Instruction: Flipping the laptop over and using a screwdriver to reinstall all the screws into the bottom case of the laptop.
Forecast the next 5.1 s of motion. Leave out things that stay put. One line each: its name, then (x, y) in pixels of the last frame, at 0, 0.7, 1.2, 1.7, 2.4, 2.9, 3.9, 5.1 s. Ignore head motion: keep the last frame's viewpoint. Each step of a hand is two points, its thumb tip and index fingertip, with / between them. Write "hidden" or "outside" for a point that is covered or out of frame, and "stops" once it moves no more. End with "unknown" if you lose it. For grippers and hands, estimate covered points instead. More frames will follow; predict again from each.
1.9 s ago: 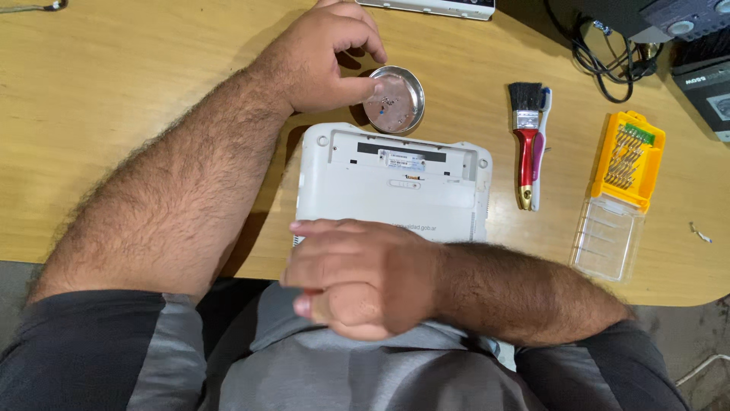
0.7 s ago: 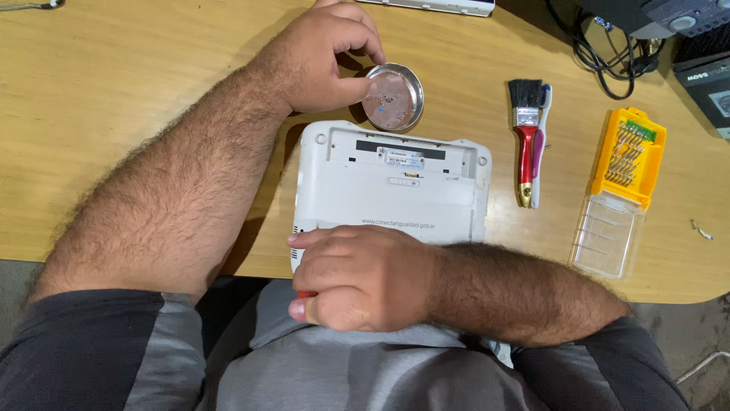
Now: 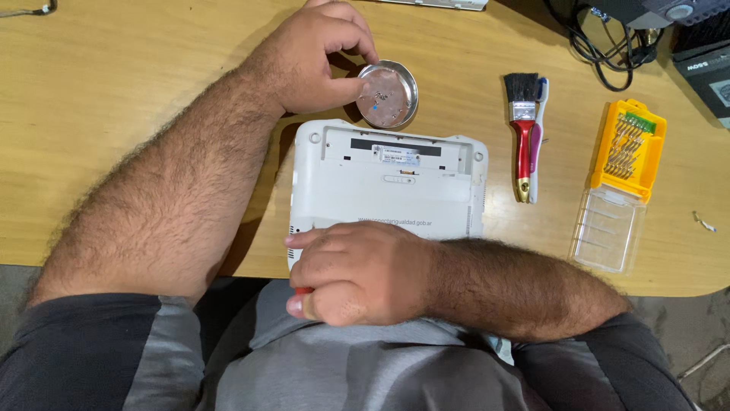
red and orange screwdriver: (302, 291) (304, 294) (317, 277) (452, 51) (452, 53) (452, 52) (451, 53) (451, 61)
left hand: (362, 87)/(372, 72) (363, 94)/(374, 80) (361, 97)/(375, 82) (353, 94)/(373, 96) (356, 90)/(373, 86) (362, 94)/(374, 95) (373, 72)/(375, 73) (378, 86)/(380, 69)
right hand: (294, 317)/(305, 301) (295, 319)/(308, 309) (321, 310)/(313, 297) (476, 44)/(495, 34) (473, 43)/(490, 33) (470, 44)/(488, 32) (471, 44)/(492, 32) (467, 64)/(494, 53)

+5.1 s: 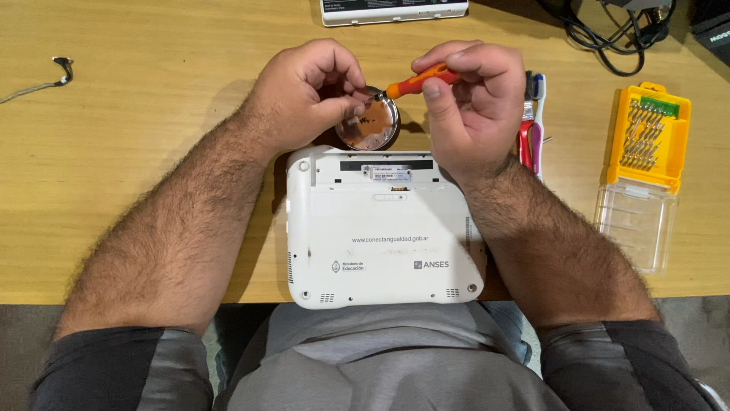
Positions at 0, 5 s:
red and orange screwdriver: (417, 83) (462, 303)
right hand: (435, 83)/(459, 70) (444, 339)/(475, 324)

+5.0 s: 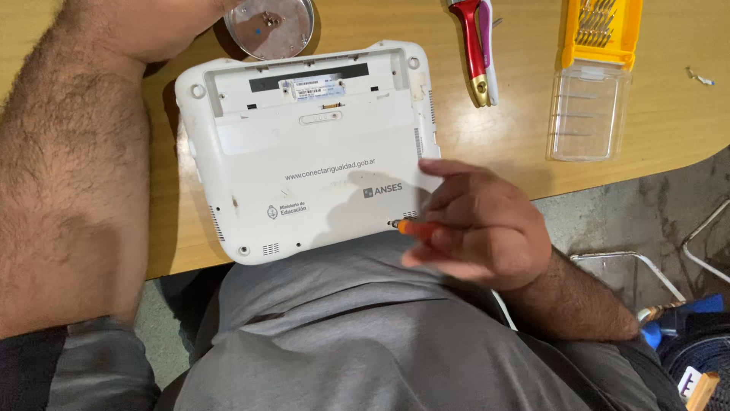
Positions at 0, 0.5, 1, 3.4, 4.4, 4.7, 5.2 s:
red and orange screwdriver: (420, 229) (412, 244) (421, 232) (407, 256) (423, 245) (424, 245) (419, 250)
right hand: (405, 272)/(437, 249) (417, 259)/(416, 259) (408, 276)/(433, 254) (389, 290)/(409, 284) (422, 268)/(443, 264) (407, 275)/(437, 266) (407, 265)/(418, 270)

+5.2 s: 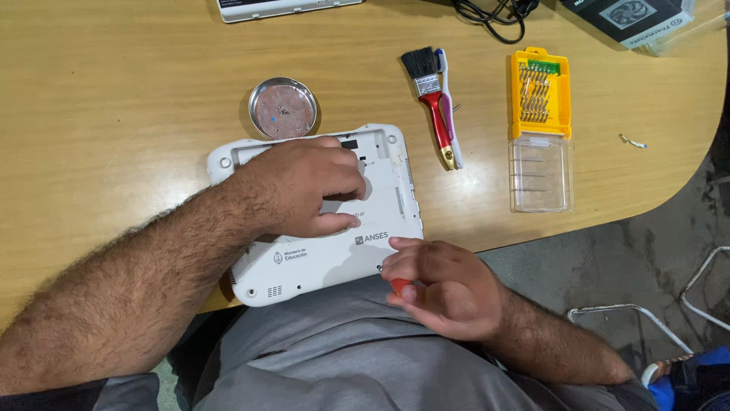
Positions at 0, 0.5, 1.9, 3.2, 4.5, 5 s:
red and orange screwdriver: (398, 284) (398, 279) (389, 113) (308, 82) (316, 71) (321, 71)
left hand: (357, 228)/(361, 206) (360, 229)/(354, 202) (241, 114)/(241, 72) (261, 133)/(261, 115) (266, 129)/(265, 106) (279, 123)/(276, 91)
right hand: (391, 301)/(395, 298) (390, 300)/(399, 300) (397, 118)/(416, 82) (321, 91)/(325, 70) (334, 74)/(342, 54) (342, 75)/(355, 56)

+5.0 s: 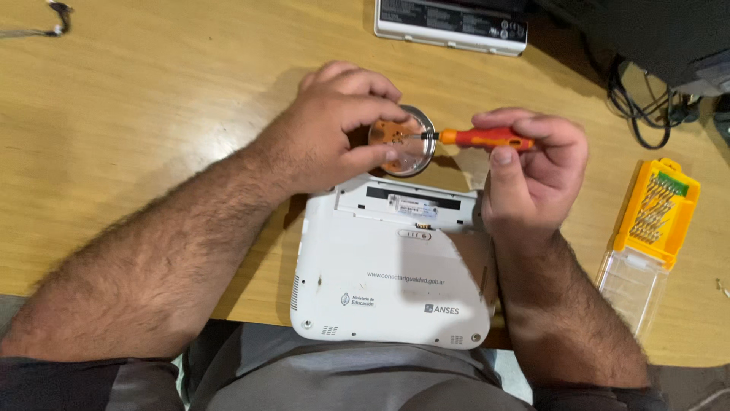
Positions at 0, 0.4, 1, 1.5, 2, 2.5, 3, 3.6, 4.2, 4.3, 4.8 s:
red and orange screwdriver: (479, 138) (476, 146) (471, 149) (472, 156) (461, 164) (487, 181) (543, 225) (529, 221) stops
left hand: (398, 162)/(408, 127) (399, 147)/(411, 144) (397, 155)/(402, 154) (395, 159)/(388, 157) (393, 162)/(384, 161) (401, 194)/(412, 141) (383, 132)/(386, 109) (384, 134)/(386, 116) (380, 135)/(389, 120) stops
right hand: (502, 153)/(525, 138) (497, 160)/(520, 146) (491, 161)/(514, 146) (490, 170)/(512, 154) (475, 178)/(491, 164) (496, 203)/(533, 176) (536, 234)/(572, 224) (521, 225)/(547, 219) (520, 226)/(545, 218) (519, 225)/(543, 219) (511, 225)/(542, 220)

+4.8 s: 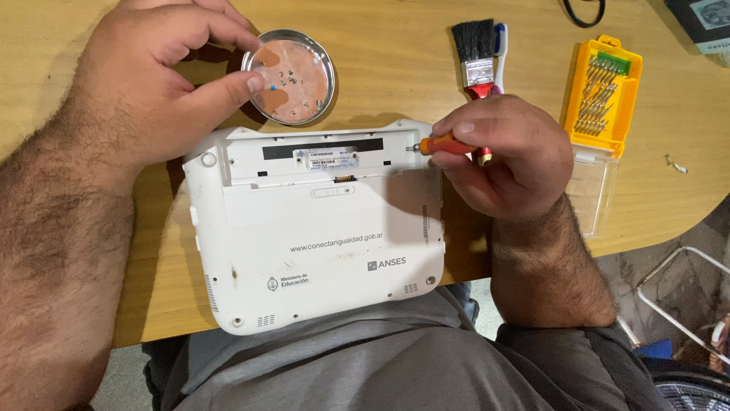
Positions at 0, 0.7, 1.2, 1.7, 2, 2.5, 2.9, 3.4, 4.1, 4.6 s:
red and orange screwdriver: (446, 145) (449, 149) (450, 146) (452, 145) (451, 141) (453, 145) (459, 135) (453, 144) (456, 142) (450, 149)
right hand: (435, 153)/(464, 138) (470, 154)/(469, 149) (439, 163)/(481, 154) (464, 154)/(481, 154) (466, 150)/(479, 145) (443, 166)/(487, 161) (472, 154)/(494, 150) (450, 150)/(495, 157) (459, 157)/(487, 145) (449, 162)/(489, 157)

